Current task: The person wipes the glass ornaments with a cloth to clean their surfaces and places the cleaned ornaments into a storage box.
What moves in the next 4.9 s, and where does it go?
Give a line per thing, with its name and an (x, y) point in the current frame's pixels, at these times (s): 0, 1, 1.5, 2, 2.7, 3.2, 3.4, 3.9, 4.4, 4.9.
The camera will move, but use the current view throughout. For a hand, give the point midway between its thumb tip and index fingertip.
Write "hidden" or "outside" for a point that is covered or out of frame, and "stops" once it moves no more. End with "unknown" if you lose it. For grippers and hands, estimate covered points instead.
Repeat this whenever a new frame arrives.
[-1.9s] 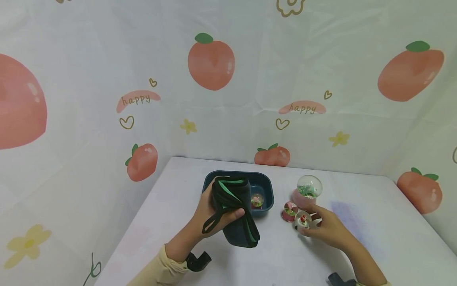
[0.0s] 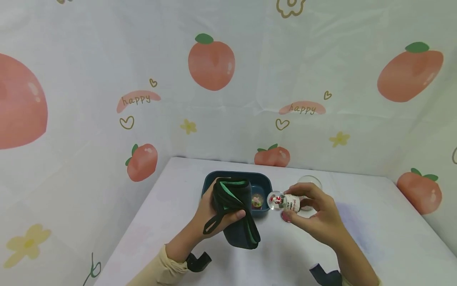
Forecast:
small snow globe with white base: (283, 202) (248, 198) stops
right hand: (287, 204) (252, 202) (253, 197) (248, 201) stops

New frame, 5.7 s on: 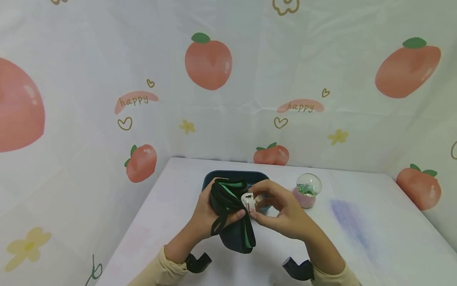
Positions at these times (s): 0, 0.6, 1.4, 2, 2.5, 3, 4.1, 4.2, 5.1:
small snow globe with white base: (246, 201) (247, 199) (271, 189) (252, 198) (249, 196) (247, 199) stops
right hand: (249, 206) (248, 209) (266, 191) (251, 200) stops

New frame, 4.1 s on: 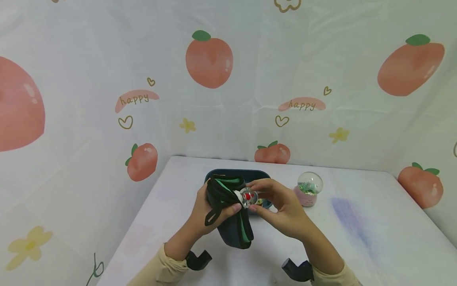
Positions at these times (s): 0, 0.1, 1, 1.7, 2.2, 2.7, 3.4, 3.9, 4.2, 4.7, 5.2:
small snow globe with white base: (246, 197) (246, 198) (247, 199) (247, 200) (246, 196) (245, 197) (245, 197) (244, 196) (245, 196) (244, 193) (255, 175)
right hand: (249, 200) (250, 198) (250, 199) (250, 198) (249, 198) (246, 202) (247, 199) (246, 200) (246, 201) (246, 200) (260, 180)

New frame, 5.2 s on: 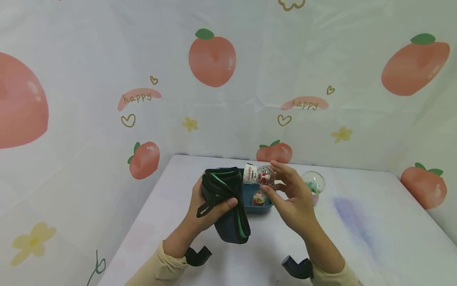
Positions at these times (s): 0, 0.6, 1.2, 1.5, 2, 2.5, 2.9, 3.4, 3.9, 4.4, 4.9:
small snow globe with white base: (259, 175) (247, 182) (245, 192) (246, 194) stops
right hand: (263, 179) (242, 181) (239, 193) (239, 195) (240, 195) (252, 191) (271, 195) (282, 200) (287, 202) (286, 206) (287, 208)

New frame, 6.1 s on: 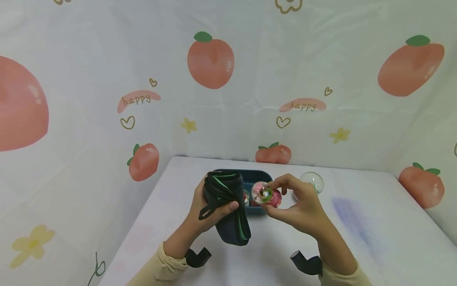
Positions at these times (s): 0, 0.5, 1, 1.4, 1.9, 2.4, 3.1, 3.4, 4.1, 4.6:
small snow globe with bright pink base: (266, 195) (247, 197) (244, 202) (243, 198) (240, 198) stops
left hand: (231, 190) (236, 195) (236, 200) (235, 198) (232, 194) stops
right hand: (266, 201) (247, 202) (243, 206) (246, 198) (243, 201) (245, 198) (242, 197) (244, 196) (244, 200) (242, 202)

